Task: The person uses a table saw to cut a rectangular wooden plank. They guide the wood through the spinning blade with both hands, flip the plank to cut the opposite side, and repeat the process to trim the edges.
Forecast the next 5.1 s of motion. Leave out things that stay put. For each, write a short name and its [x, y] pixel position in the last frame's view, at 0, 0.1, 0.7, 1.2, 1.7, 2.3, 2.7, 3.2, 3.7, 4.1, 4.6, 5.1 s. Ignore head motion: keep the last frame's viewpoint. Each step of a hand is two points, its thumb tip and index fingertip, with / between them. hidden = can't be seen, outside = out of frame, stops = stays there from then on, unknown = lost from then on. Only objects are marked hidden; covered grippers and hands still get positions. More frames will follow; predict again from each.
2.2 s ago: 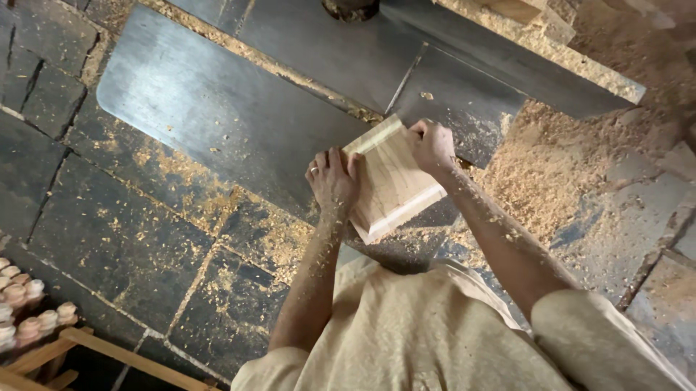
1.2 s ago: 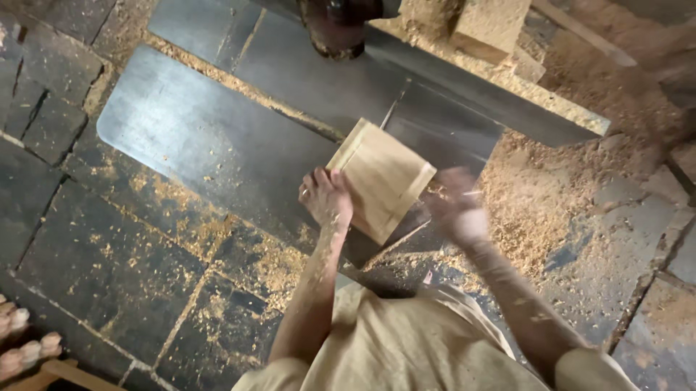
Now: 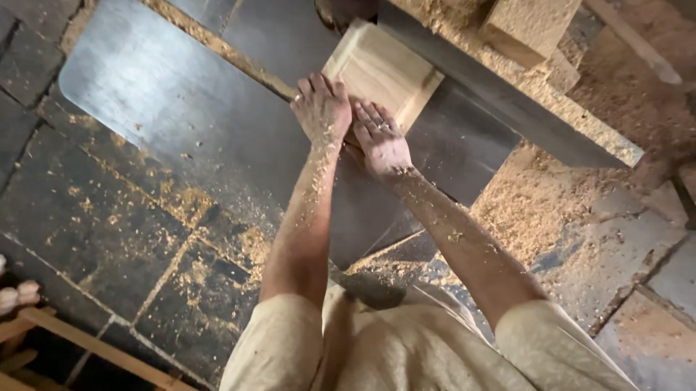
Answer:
pale wooden panel with beveled edges: [380, 81] [377, 81] [377, 79] [376, 76] [373, 74] [372, 71] [369, 68] [367, 64] [365, 60] [366, 60] [363, 57] [361, 55]
left hand: [338, 80]/[318, 79] [337, 78]/[316, 76] [334, 73]/[313, 72] [332, 70]/[312, 72] [329, 66]/[310, 69] [327, 62]/[309, 67] [324, 60]/[306, 66] [322, 58]/[305, 65] [321, 53]/[304, 58] [320, 51]/[304, 58] [317, 50]/[299, 53] [315, 48]/[296, 48]
right hand: [355, 145]/[357, 116] [352, 146]/[355, 116] [350, 142]/[352, 115] [348, 140]/[350, 115] [344, 136]/[348, 113] [342, 134]/[345, 114] [339, 130]/[342, 112] [337, 129]/[342, 111] [338, 126]/[342, 110] [338, 125]/[339, 111] [336, 124]/[337, 105] [334, 120]/[333, 99]

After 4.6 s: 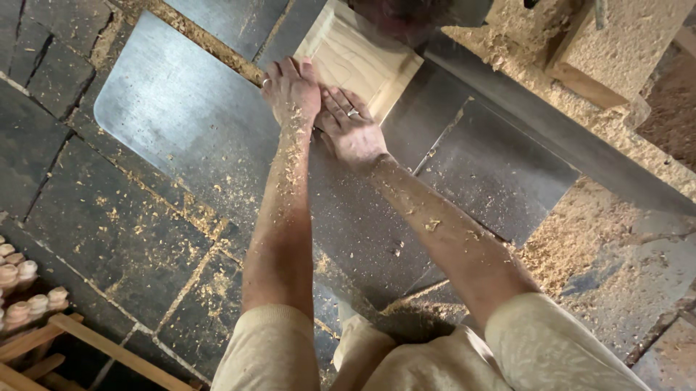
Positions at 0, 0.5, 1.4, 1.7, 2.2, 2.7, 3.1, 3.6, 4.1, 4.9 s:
pale wooden panel with beveled edges: [352, 65] [351, 60] [340, 54] [353, 138] [427, 356] [410, 303] [372, 384] outside outside outside
left hand: [306, 59]/[290, 63] [304, 58]/[287, 59] [297, 52]/[283, 56] [316, 136]/[298, 137] [365, 335]/[349, 323] outside outside outside outside outside
right hand: [326, 134]/[325, 115] [322, 131]/[320, 109] [321, 124]/[318, 97] [343, 200]/[335, 172] [442, 377]/[463, 350] [437, 350]/[444, 329] [401, 386]/[422, 376] outside outside outside

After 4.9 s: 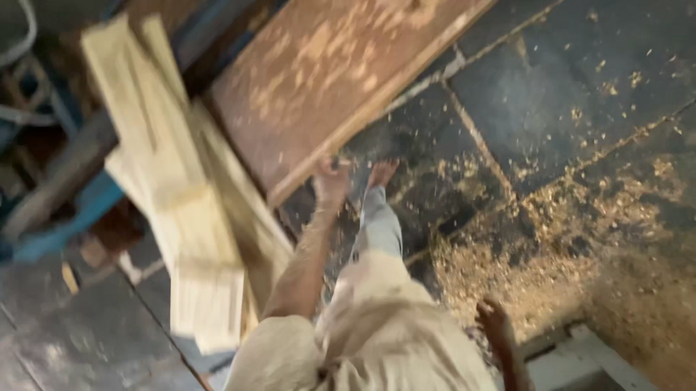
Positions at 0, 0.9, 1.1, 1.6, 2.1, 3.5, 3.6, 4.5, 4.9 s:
yellowish square wooden plank: hidden [407, 46] [415, 60] [511, 264] outside outside outside outside outside
left hand: [346, 161]/[327, 152] [386, 39]/[343, 4] [410, 71]/[374, 45] [523, 289]/[519, 263] outside outside outside outside outside
right hand: [477, 294]/[477, 281] [479, 267]/[486, 267] [529, 303]/[535, 304] outside outside outside outside outside outside

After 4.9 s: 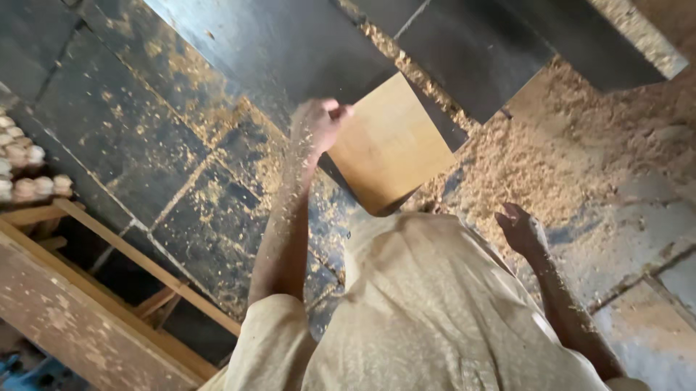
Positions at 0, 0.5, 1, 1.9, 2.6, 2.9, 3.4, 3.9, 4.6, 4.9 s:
yellowish square wooden plank: [388, 144] [370, 131] [423, 28] [420, 1] outside outside outside outside outside outside
left hand: [353, 107]/[338, 116] [339, 118]/[321, 95] [381, 33]/[362, 14] outside outside outside outside outside outside outside
right hand: [497, 213]/[505, 202] [346, 210]/[350, 174] [394, 105]/[393, 63] [388, 76]/[388, 39] [374, 60]/[377, 47] [374, 57]/[377, 47] [372, 56]/[374, 43] [371, 52]/[371, 41] [370, 49]/[370, 37] [365, 45]/[369, 34]

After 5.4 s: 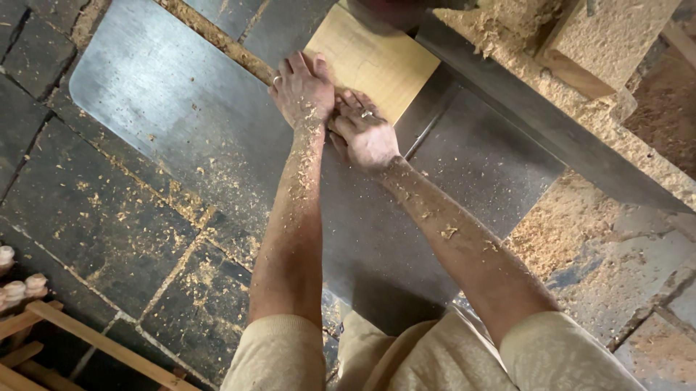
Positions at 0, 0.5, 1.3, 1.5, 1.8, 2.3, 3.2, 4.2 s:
yellowish square wooden plank: [369, 67] [367, 62] [358, 58] [359, 57] [359, 52] [349, 41] [342, 37] [331, 63]
left hand: [319, 57]/[295, 54] [318, 53]/[293, 50] [312, 50]/[288, 48] [312, 48]/[288, 46] [311, 41]/[283, 36] [298, 33]/[278, 33] [295, 27]/[274, 30] [286, 70]/[268, 77]
right hand: [335, 134]/[335, 122] [333, 130]/[335, 120] [329, 126]/[328, 114] [330, 123]/[329, 113] [325, 120]/[326, 108] [315, 110]/[314, 93] [311, 104]/[310, 88] [328, 141]/[316, 117]

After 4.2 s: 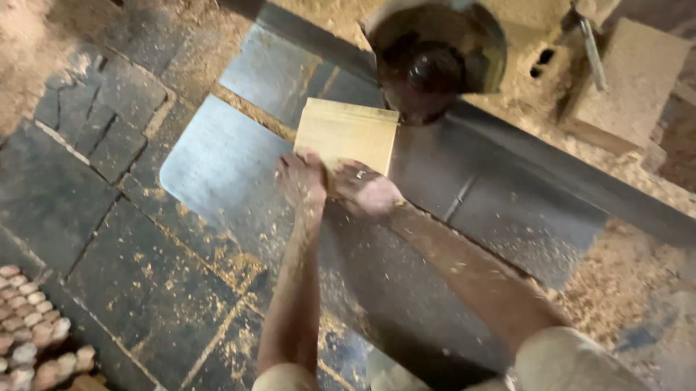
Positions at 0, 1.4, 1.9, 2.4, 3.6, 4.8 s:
yellowish square wooden plank: [344, 141] [447, 177] [446, 173] [444, 169] [436, 163] [428, 160]
left hand: [308, 150]/[294, 156] [401, 177]/[379, 175] [398, 172]/[378, 174] [395, 169]/[376, 171] [386, 165]/[368, 167] [379, 163]/[363, 165]
right hand: [345, 204]/[334, 185] [424, 239]/[426, 213] [426, 236]/[426, 211] [420, 232]/[422, 203] [412, 230]/[413, 199] [406, 227]/[407, 196]

